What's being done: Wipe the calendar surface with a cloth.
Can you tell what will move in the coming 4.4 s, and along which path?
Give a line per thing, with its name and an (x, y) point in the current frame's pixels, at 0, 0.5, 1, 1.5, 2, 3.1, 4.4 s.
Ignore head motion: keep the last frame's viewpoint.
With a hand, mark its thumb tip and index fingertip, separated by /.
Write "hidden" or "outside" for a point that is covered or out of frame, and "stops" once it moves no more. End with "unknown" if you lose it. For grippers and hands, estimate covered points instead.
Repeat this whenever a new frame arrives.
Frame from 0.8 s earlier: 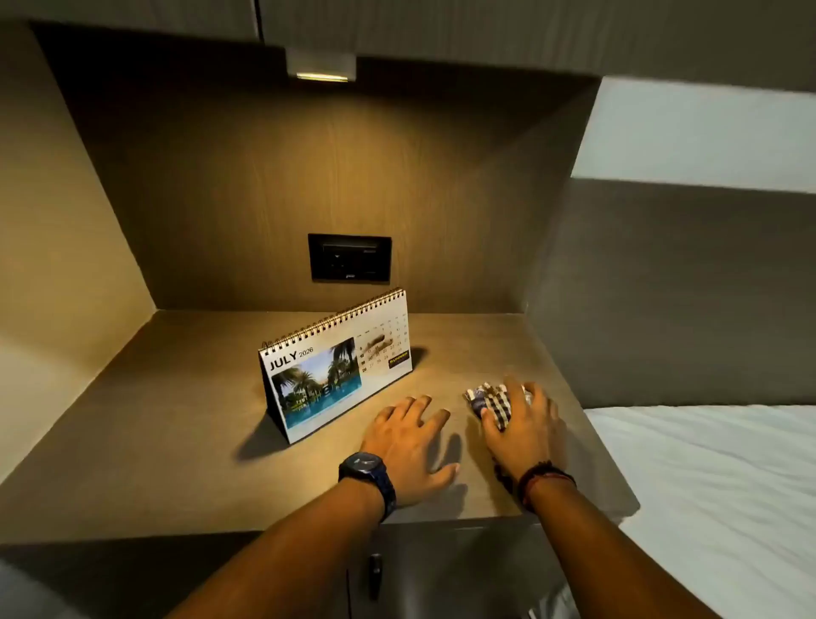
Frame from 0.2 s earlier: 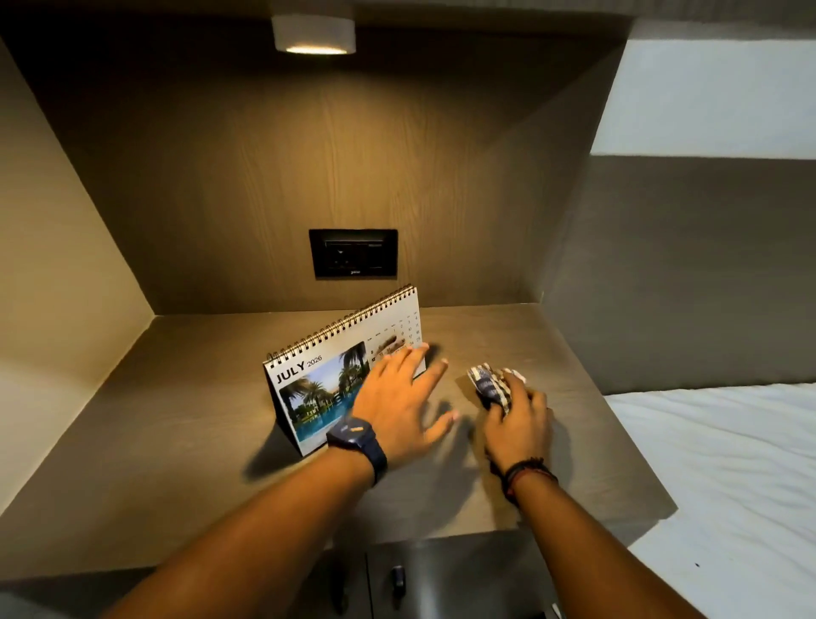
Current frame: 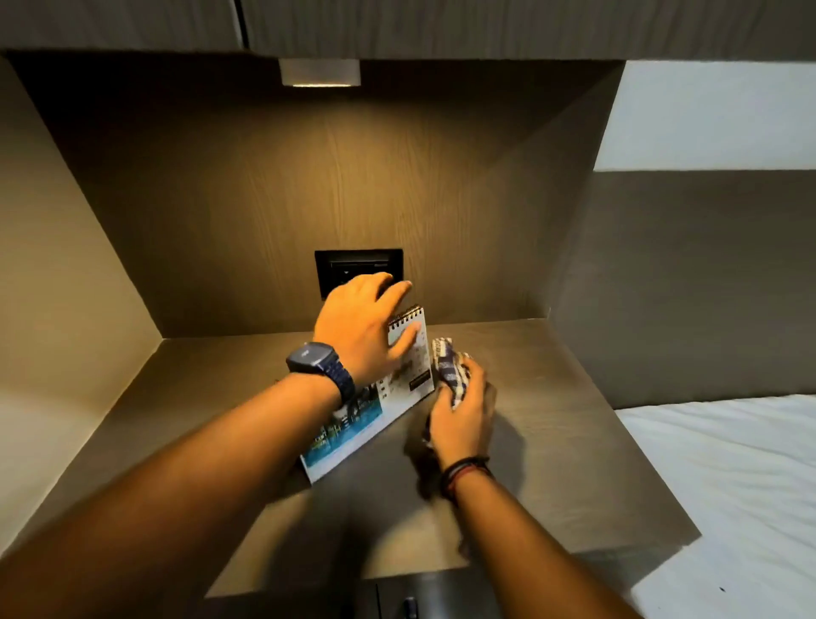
checkered cloth: (447, 370) (394, 362) (399, 370) (400, 356) (385, 374) (383, 388) (379, 396)
left hand: (415, 323)/(402, 284) (391, 329)/(392, 308) (388, 338)/(391, 303) (389, 338)/(396, 302) (390, 340)/(396, 302) (398, 341)/(400, 300) (397, 344)/(399, 302)
right hand: (445, 391)/(461, 355) (386, 387)/(402, 351) (391, 396)/(410, 359) (390, 381)/(409, 347) (377, 397)/(396, 357) (375, 409)/(388, 368) (377, 421)/(377, 381)

